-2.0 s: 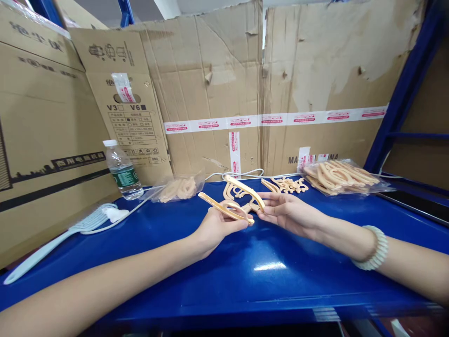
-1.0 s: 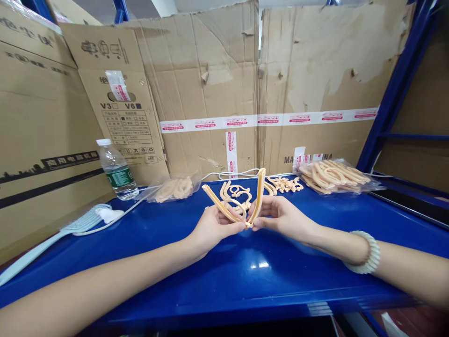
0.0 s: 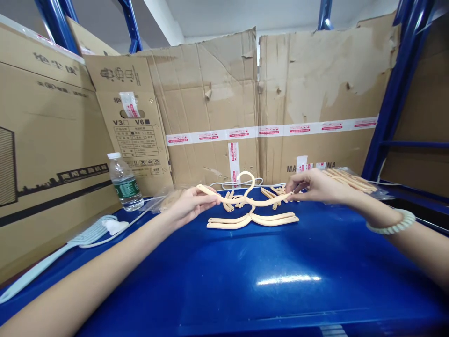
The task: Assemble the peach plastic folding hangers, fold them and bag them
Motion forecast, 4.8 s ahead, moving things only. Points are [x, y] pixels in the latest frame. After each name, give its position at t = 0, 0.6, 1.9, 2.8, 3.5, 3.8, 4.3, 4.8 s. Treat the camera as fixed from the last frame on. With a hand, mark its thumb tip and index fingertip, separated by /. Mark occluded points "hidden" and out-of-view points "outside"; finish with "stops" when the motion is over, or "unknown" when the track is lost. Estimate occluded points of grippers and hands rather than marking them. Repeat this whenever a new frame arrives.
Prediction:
peach folding hanger: [247, 199] [251, 221] [251, 223] stops
peach hanger arm: [272, 200] [271, 225] [272, 231] [269, 228] [271, 229] [271, 228] [270, 228] [271, 232]
left hand: [219, 199]/[215, 194] [217, 228]/[214, 226] [224, 234]/[229, 219] [226, 234]/[233, 222] [225, 231]/[228, 227] [226, 231]/[227, 230] [226, 232]/[227, 230] [222, 212]/[228, 209]
right hand: [286, 201]/[288, 197] [293, 224]/[295, 222] [290, 231]/[283, 213] [285, 227]/[283, 219] [285, 230]/[282, 220] [287, 228]/[282, 220] [289, 227]/[282, 219] [271, 209]/[269, 206]

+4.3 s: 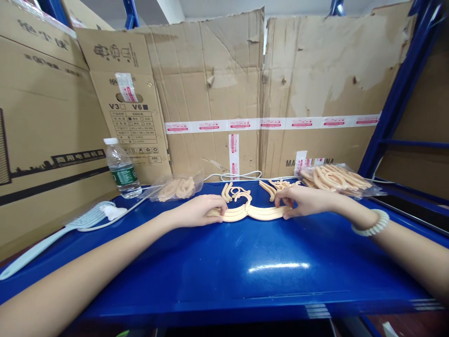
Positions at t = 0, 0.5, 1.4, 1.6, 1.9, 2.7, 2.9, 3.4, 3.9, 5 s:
peach hanger hook: [237, 190] [237, 190] [239, 171] [245, 170] [258, 177] [261, 191] [258, 196] [254, 203] [261, 204] [242, 201]
peach hanger arm: [228, 191] [228, 191] [228, 191] [213, 190] [209, 186] [223, 211] [223, 216] [228, 225] [226, 223] [223, 208]
left hand: [224, 220]/[224, 218] [220, 201]/[227, 199] [209, 200]/[217, 200] [211, 200]/[216, 202] [212, 193]/[217, 195] [247, 224]/[234, 219] [250, 227]/[234, 227] [250, 229]/[236, 238] [253, 230]/[237, 238] [252, 225]/[237, 218]
right hand: [284, 218]/[278, 210] [269, 200]/[266, 197] [241, 176]/[251, 177] [249, 179]/[257, 183] [258, 193]/[262, 195] [253, 213]/[254, 214] [254, 216]/[253, 219] [254, 223]/[253, 223] [251, 229]/[257, 222] [271, 190]/[268, 191]

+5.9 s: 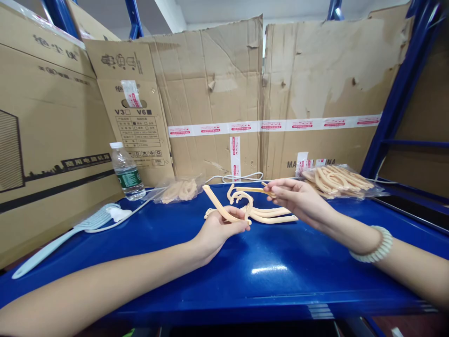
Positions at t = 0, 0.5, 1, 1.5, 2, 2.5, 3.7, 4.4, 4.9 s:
peach hanger hook: [246, 199] [234, 209] [236, 213] [244, 207] [243, 189] [243, 183] [247, 200] stops
peach hanger arm: [221, 208] [223, 209] [226, 211] [226, 207] [221, 198] [225, 196] [231, 223] stops
peach hanger arm: [253, 190] [269, 195] [264, 201] [268, 204] [272, 197] [268, 201] [270, 223] stops
left hand: [252, 225]/[244, 218] [253, 229]/[242, 217] [255, 234]/[246, 223] [256, 232]/[243, 226] [245, 211]/[236, 208] [214, 192]/[213, 188] [219, 226]/[215, 220] [220, 229]/[217, 220] [222, 225]/[223, 216]
right hand: [272, 190]/[269, 186] [259, 218]/[255, 207] [254, 228]/[250, 215] [254, 233]/[256, 224] [261, 215]/[262, 206] [281, 203]/[282, 199] [287, 219]/[274, 205] [290, 222]/[276, 208] [292, 223]/[278, 206]

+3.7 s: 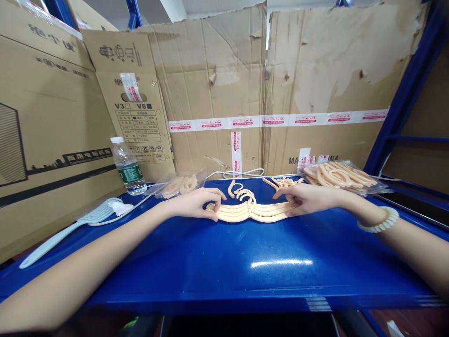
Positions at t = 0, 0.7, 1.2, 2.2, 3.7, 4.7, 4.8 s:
peach hanger hook: [237, 187] [237, 187] [237, 187] [237, 187] [237, 184] [258, 181] [259, 183]
peach hanger arm: [230, 189] [230, 189] [230, 189] [230, 189] [230, 189] [215, 186] [216, 180]
left hand: [219, 220]/[215, 215] [221, 224]/[218, 215] [223, 220]/[223, 211] [211, 200]/[214, 204] [219, 191]/[228, 189] [218, 193]/[221, 197] [217, 188]/[221, 191]
right hand: [287, 214]/[275, 201] [291, 218]/[277, 204] [292, 219]/[278, 201] [287, 199]/[280, 196] [245, 183]/[238, 185] [260, 174]/[264, 179] [263, 176]/[265, 180]

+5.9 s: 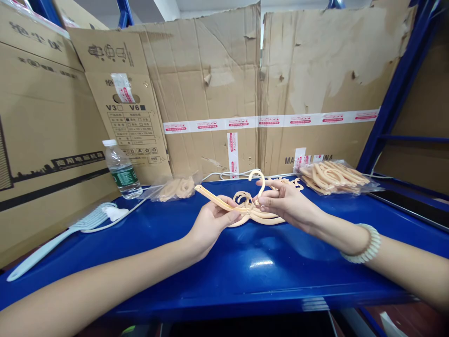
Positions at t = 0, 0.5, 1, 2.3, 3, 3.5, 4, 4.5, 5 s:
peach hanger hook: [258, 182] [253, 192] [255, 196] [254, 201] [236, 195] [233, 196] [233, 198] [234, 210] [235, 202]
peach hanger arm: [219, 201] [223, 214] [226, 220] [225, 202] [217, 204] [215, 205] [216, 206] [218, 209] [218, 204]
peach hanger arm: [268, 188] [268, 188] [268, 188] [268, 188] [268, 185] [250, 179] [256, 184] [253, 196] [259, 198]
left hand: [244, 212]/[235, 207] [245, 218]/[238, 218] [246, 223]/[244, 226] [247, 220]/[237, 212] [247, 225]/[243, 217] [248, 222]/[243, 217] [248, 224]/[243, 217] [250, 231]/[243, 224] [249, 228]/[240, 223]
right hand: [258, 200]/[260, 187] [254, 211]/[252, 210] [250, 215]/[254, 214] [246, 220]/[249, 217] [277, 190]/[273, 195] [270, 174]/[266, 175] [257, 204]/[253, 192] [251, 221]/[247, 211] [250, 228]/[248, 216]

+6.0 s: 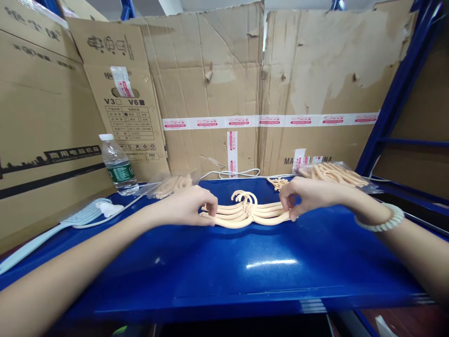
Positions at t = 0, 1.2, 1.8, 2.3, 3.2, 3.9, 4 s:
peach hanger hook: [246, 198] [241, 193] [235, 185] [234, 185] [236, 183] stops
stack of peach hangers: [250, 213] [241, 204] [235, 194] [233, 195] [236, 191] stops
left hand: [213, 222]/[213, 220] [235, 213]/[229, 197] [233, 204]/[226, 189] [233, 205]/[229, 191] [227, 202]/[231, 196] [226, 203]/[231, 204] [225, 203]/[231, 204]
right hand: [287, 219]/[291, 214] [246, 212]/[250, 196] [241, 201]/[244, 189] [242, 202]/[246, 190] [253, 184]/[253, 177] [295, 176]/[290, 178] [294, 177]/[288, 179]

